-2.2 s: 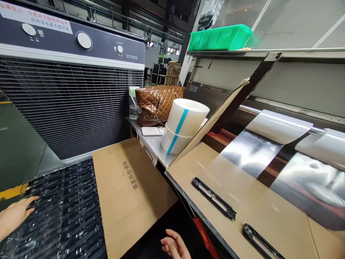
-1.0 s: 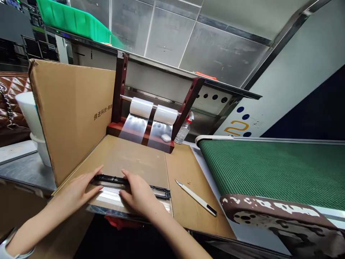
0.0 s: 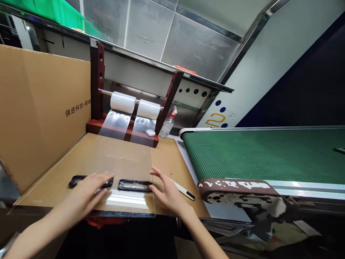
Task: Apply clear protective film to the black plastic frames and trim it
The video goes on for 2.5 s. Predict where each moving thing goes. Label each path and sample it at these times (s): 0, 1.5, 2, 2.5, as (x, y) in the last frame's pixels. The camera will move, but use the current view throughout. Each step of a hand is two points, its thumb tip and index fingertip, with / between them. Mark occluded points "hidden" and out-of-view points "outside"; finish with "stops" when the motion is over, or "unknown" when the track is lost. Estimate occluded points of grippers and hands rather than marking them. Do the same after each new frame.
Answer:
black plastic frame: (135, 186) (136, 207) (148, 202) (148, 202)
left hand: (108, 191)/(115, 176) (112, 212)/(123, 194) unknown
right hand: (152, 185)/(150, 167) (149, 215)/(148, 193) (105, 197)/(105, 172) (105, 187)/(103, 169)

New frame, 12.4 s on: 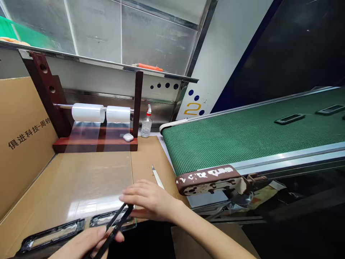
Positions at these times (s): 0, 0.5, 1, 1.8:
black plastic frame: (114, 228) (125, 214) (123, 211) (114, 202)
right hand: (130, 211)/(123, 195) (136, 214)/(131, 193) (136, 209)/(132, 192) (128, 205)/(126, 192)

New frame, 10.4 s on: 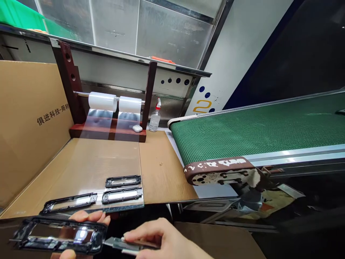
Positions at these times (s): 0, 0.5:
white utility knife: (130, 246) (156, 169)
right hand: outside/(123, 237) (157, 176)/(154, 165)

